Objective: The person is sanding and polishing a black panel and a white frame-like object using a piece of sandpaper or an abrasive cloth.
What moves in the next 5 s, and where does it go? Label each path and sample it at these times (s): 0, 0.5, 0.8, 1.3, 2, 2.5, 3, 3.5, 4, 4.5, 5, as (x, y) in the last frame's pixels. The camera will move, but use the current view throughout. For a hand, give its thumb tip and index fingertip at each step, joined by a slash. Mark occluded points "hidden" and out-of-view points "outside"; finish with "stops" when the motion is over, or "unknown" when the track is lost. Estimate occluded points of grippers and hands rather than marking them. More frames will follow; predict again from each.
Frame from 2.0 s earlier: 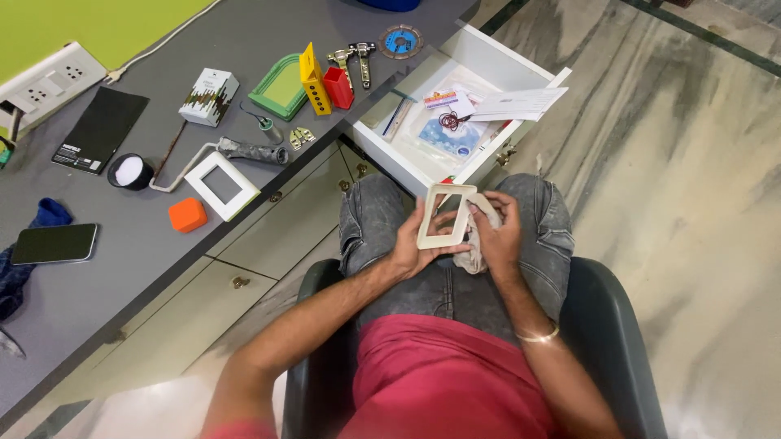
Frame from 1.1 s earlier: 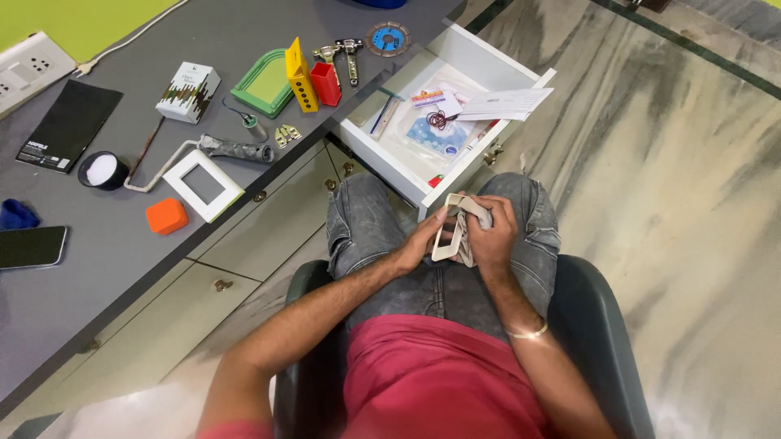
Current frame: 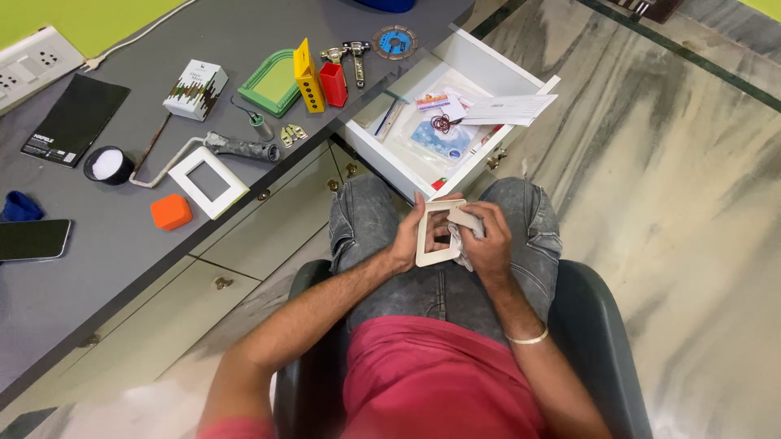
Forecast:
left hand: (416, 192)/(460, 197) (431, 202)/(467, 201) (436, 209)/(466, 206) (439, 209)/(465, 205) (441, 211)/(466, 206) (450, 214)/(463, 206) stops
right hand: (461, 220)/(468, 208) (460, 231)/(457, 216) (454, 231)/(454, 219) (460, 230)/(459, 215) (461, 226)/(462, 213) (459, 229)/(461, 218) (458, 228)/(460, 217) (462, 224)/(463, 214) stops

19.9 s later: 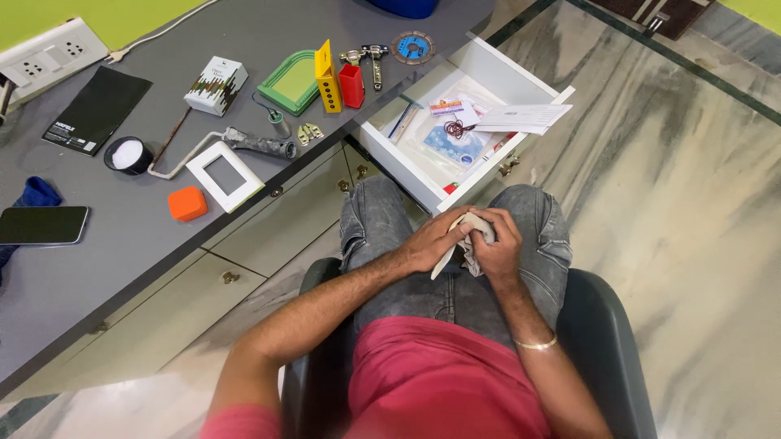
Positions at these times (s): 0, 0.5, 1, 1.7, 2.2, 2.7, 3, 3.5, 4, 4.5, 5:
off-white rectangular plastic frame: (449, 248) (449, 248) (449, 248) (449, 248) (447, 248) (447, 249) (448, 249) (445, 238) (447, 237) (436, 222) (449, 239)
crumpled beige cloth: (473, 235) (473, 236) (473, 236) (472, 236) (471, 238) (470, 238) (469, 241) (466, 235) (466, 238) (460, 243) (470, 236)
left hand: (468, 225)/(471, 207) (468, 225)/(472, 207) (469, 225)/(473, 207) (462, 220)/(472, 207) (461, 220)/(469, 207) (460, 220)/(468, 206) (461, 219)/(469, 208) (444, 205)/(464, 195) (444, 204)/(464, 194) (425, 190)/(449, 180) (449, 204)/(469, 198)
right hand: (473, 226)/(476, 211) (470, 225)/(476, 211) (472, 225)/(477, 212) (472, 224)/(477, 211) (469, 224)/(473, 212) (468, 224)/(472, 211) (466, 230)/(470, 218) (471, 229)/(468, 217) (465, 231)/(464, 220) (459, 235)/(458, 223) (473, 227)/(471, 215)

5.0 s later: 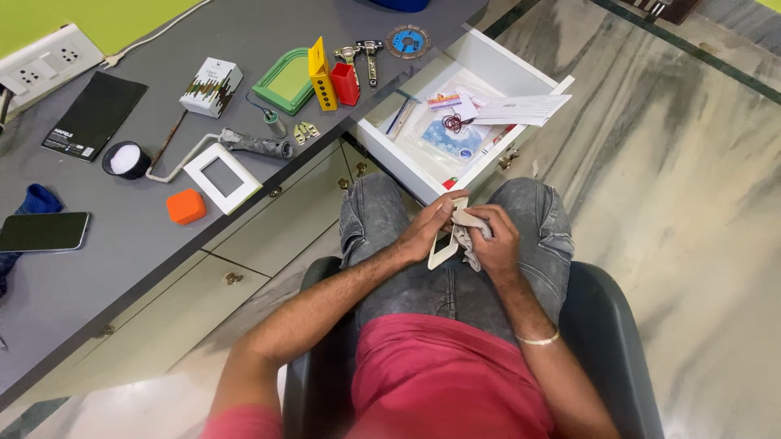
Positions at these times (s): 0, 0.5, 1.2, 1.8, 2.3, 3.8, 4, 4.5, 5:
off-white rectangular plastic frame: (448, 235) (441, 232) (438, 222) (442, 232) (439, 222) (440, 227) stops
left hand: (446, 200)/(467, 194) (437, 196)/(458, 191) (427, 188)/(451, 180) (444, 201)/(462, 190) (431, 193)/(452, 179) (437, 197)/(455, 183) stops

